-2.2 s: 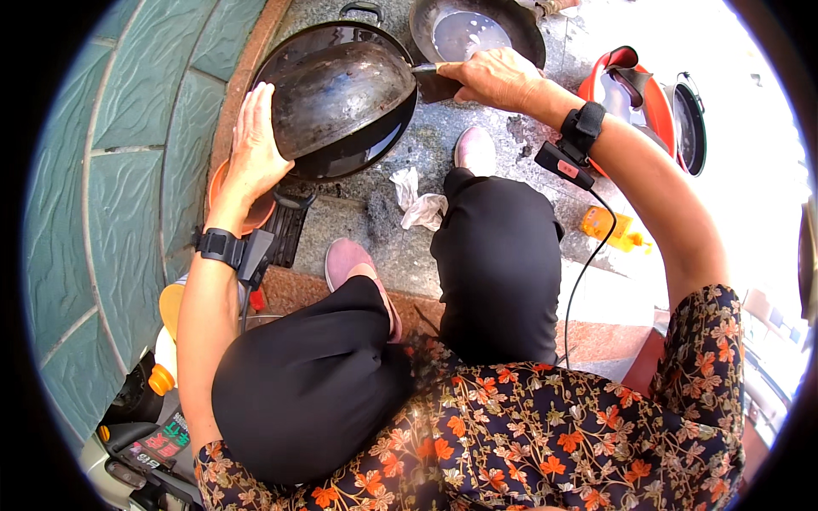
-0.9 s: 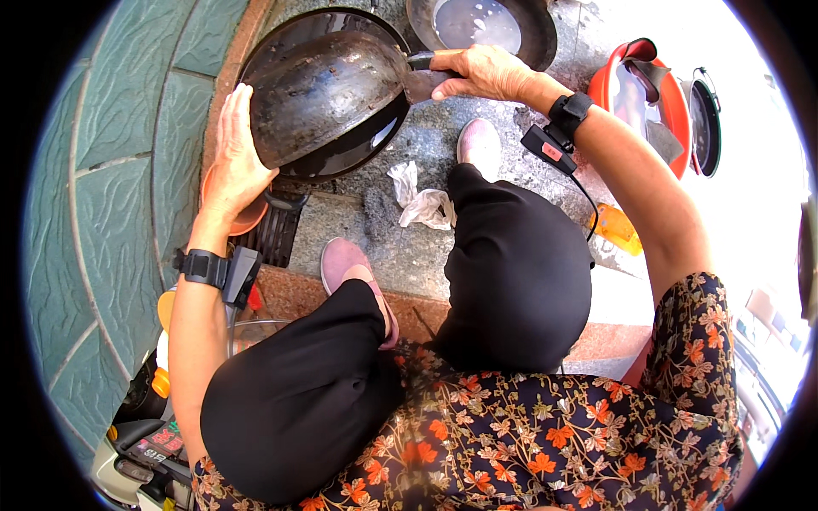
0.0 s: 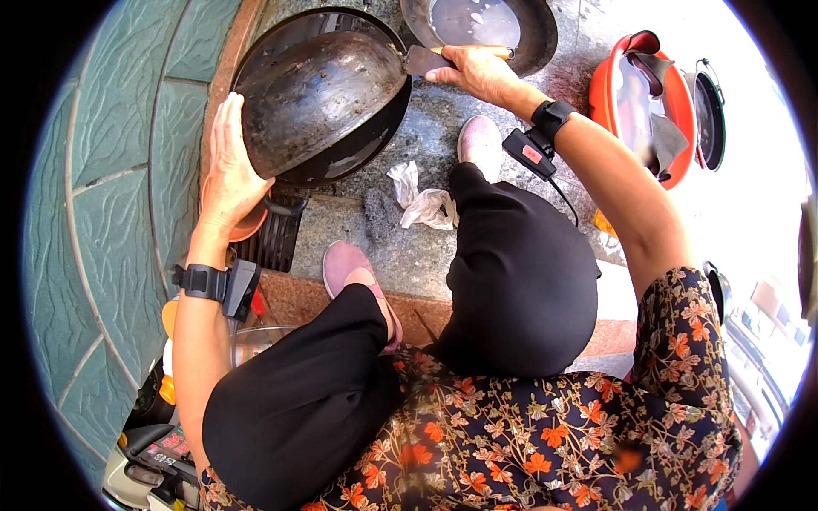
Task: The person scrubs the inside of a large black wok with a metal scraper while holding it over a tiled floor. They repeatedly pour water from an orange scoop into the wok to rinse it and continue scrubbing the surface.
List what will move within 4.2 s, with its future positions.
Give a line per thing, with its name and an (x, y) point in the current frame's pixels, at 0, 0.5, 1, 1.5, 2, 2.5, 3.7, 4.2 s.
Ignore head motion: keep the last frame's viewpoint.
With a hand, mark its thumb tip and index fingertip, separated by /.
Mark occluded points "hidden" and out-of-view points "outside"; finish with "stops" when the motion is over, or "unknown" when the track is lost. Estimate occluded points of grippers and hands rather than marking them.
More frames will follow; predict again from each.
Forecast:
metal scraper: (427, 61) (414, 73) (397, 68) (419, 66) (428, 67) (418, 69) (413, 67) (373, 107)
right hand: (426, 78)/(448, 56) (419, 92)/(441, 71) (402, 82)/(424, 60) (421, 84)/(425, 91) (427, 93)/(439, 87) (436, 76)/(442, 62) (432, 72)/(439, 56) (396, 110)/(399, 88)

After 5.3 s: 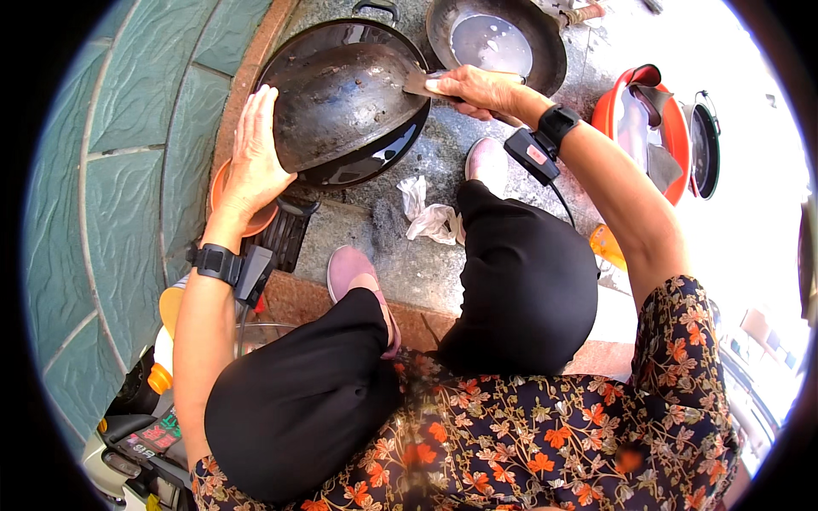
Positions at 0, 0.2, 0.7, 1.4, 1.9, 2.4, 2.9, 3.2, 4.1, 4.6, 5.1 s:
black wok with wooden handle: (343, 102) (345, 102) (345, 105) (338, 105) (341, 100) (350, 95) (339, 94) (342, 91) (343, 79) (343, 67) (349, 64)
metal scraper: (422, 84) (402, 82) (361, 77) (420, 94) (403, 110) (389, 111) (337, 122) (358, 114) (327, 123) (316, 107) (321, 105)
left hand: (296, 153)/(271, 86) (298, 152)/(273, 85) (295, 156)/(273, 86) (265, 147)/(248, 105) (266, 144)/(259, 103) (283, 135)/(273, 94) (290, 130)/(278, 89) (293, 127)/(280, 85) stops
right hand: (426, 83)/(453, 101) (405, 82)/(425, 95) (369, 75)/(401, 85) (419, 101)/(441, 87) (410, 115)/(427, 97) (401, 121)/(418, 101) (346, 131)/(369, 106) (369, 123)/(386, 105) (355, 133)/(333, 120) (341, 117)/(324, 105) (339, 120)/(323, 103)

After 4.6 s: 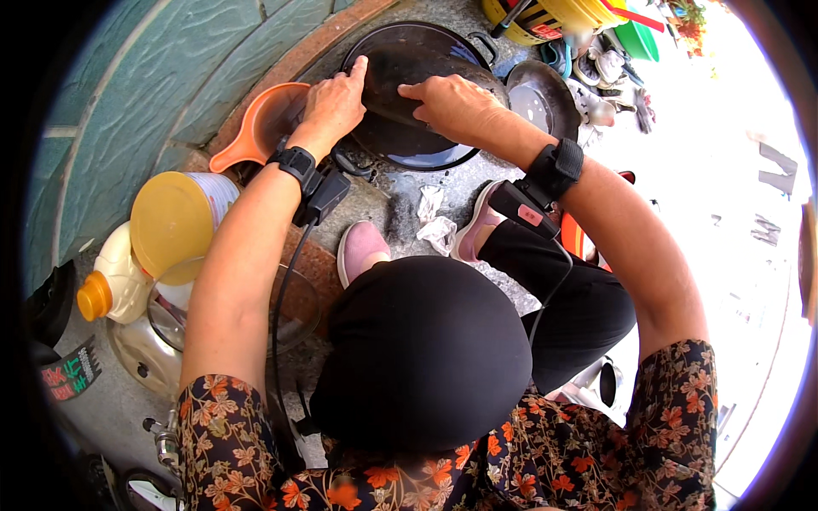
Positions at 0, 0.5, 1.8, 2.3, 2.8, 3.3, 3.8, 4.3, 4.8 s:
black wok with wooden handle: (422, 77) (427, 77) (429, 85) (423, 92) (432, 92) (445, 90) (430, 92) (436, 94) (436, 94)
metal scraper: (403, 93) (406, 94) (397, 110) (438, 173) (445, 167) (524, 93) (499, 89) (454, 119) (468, 121)
left hand: (344, 96)/(356, 57) (343, 101)/(354, 57) (356, 119)/(343, 116) (350, 127)/(337, 127) (368, 129)/(335, 136) (380, 121)/(347, 130) (374, 125)/(342, 133) stops
right hand: (424, 115)/(408, 96) (419, 116)/(405, 94) (423, 124)/(403, 106) (449, 183)/(431, 157) (469, 186)/(459, 163) (513, 121)/(519, 121) (499, 118)/(511, 118) (479, 148)/(488, 133) (508, 152)/(478, 120)

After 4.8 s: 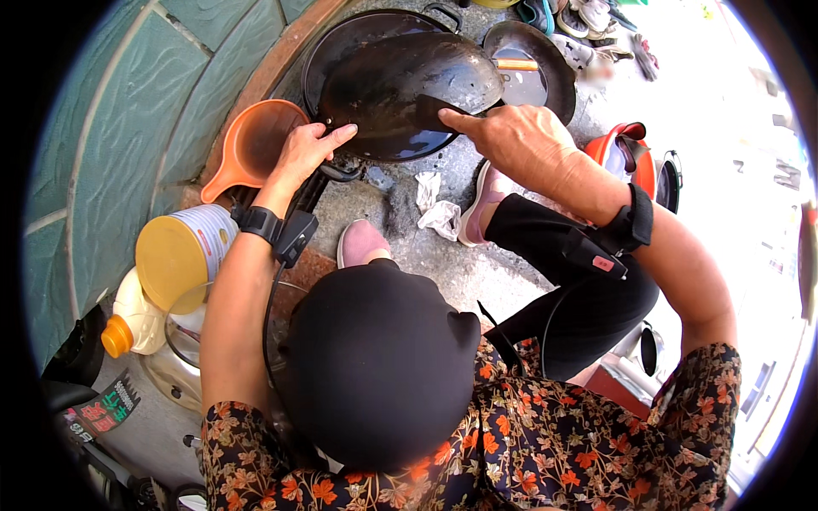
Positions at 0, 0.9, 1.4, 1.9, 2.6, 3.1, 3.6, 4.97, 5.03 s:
metal scraper: (437, 114) (396, 121) (410, 170) (463, 163) (481, 119) (498, 99) (520, 80) (502, 62) (497, 62)
orange plastic water scoop: (265, 143) (265, 143) (265, 143) (265, 143) (265, 143) (265, 143) (258, 138) (255, 162) (257, 166)
left hand: (352, 131)/(325, 152) (339, 143)/(329, 155) (333, 142)/(327, 135) (345, 162)/(340, 157) (405, 130)/(396, 127) (267, 165)/(254, 165) (238, 160)/(239, 170) (244, 219)/(253, 230) (247, 218)/(257, 228)
right hand: (488, 138)/(448, 110) (416, 140)/(415, 129) (447, 191)/(425, 166) (500, 198)/(481, 171) (515, 152)/(496, 119) (536, 139)/(518, 98) (552, 121)/(539, 85) (502, 81)/(510, 100) (500, 82)/(509, 100)

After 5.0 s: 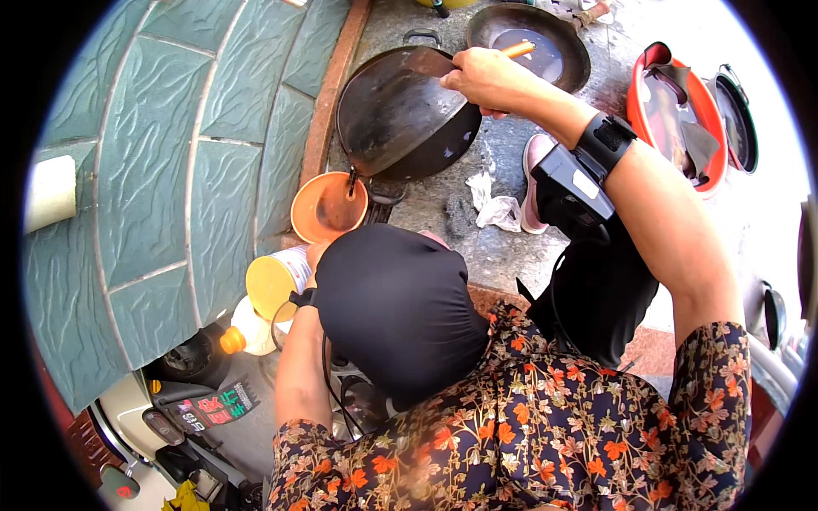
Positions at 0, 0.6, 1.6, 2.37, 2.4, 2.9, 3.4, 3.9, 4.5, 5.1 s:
metal scraper: (431, 64) (429, 71) (433, 21) (440, 17) (439, 17) (427, 27) (411, 30) (394, 40) (379, 56) (374, 76)
orange plastic water scoop: (329, 208) (322, 197) (310, 144) (324, 113) (322, 114) (301, 152) (323, 129) (286, 173) (308, 195) (338, 213)
left hand: (329, 249)/(339, 255) (328, 223)/(339, 222) (300, 190)/(308, 188) (298, 161)/(299, 153) (298, 163)/(298, 153) (283, 200)/(282, 194) (294, 183)/(294, 171) (275, 211)/(265, 202) (297, 229)/(287, 222) (330, 244)/(325, 240)
right hand: (440, 79)/(465, 87) (453, 88)/(460, 97) (448, 54)/(462, 53) (451, 48)/(461, 50) (451, 47)/(461, 50) (431, 46)/(455, 65) (415, 51)/(449, 71) (411, 65)/(441, 79) (403, 69)/(414, 67) (405, 98)/(399, 91)

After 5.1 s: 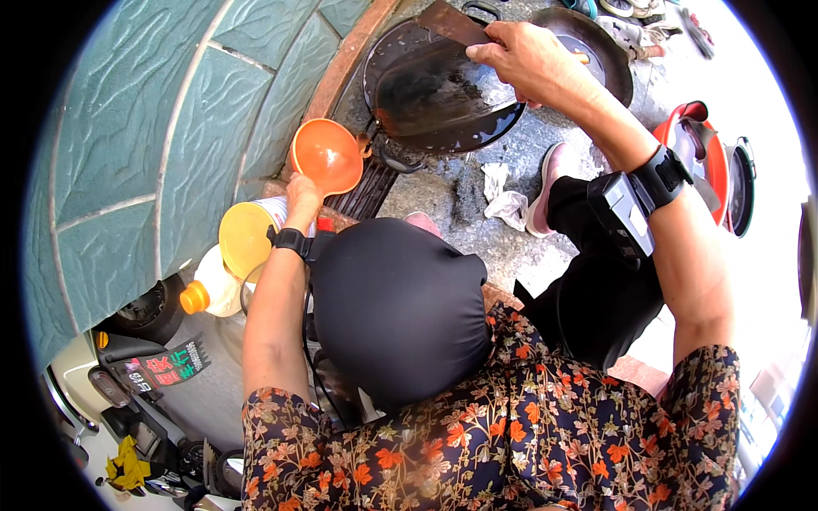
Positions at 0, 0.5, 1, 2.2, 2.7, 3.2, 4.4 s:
black wok with wooden handle: (444, 87) (444, 87) (458, 83) (462, 84) stops
metal scraper: (452, 24) (428, 71) (409, 113) (410, 144) (411, 151) (413, 149) (405, 142)
orange plastic water scoop: (326, 158) (350, 149) stops
left hand: (309, 191)/(303, 186) (327, 189)/(307, 166) (375, 153)/(380, 148) (375, 145)/(378, 143) (380, 148)/(374, 138) (382, 148)/(380, 134) (383, 148)/(387, 134)
right hand: (481, 60)/(471, 50) (457, 89)/(450, 71) (434, 151)/(436, 135) (430, 171)/(418, 150) (425, 175)/(426, 175) (428, 180)/(429, 179) (425, 169)/(425, 166)

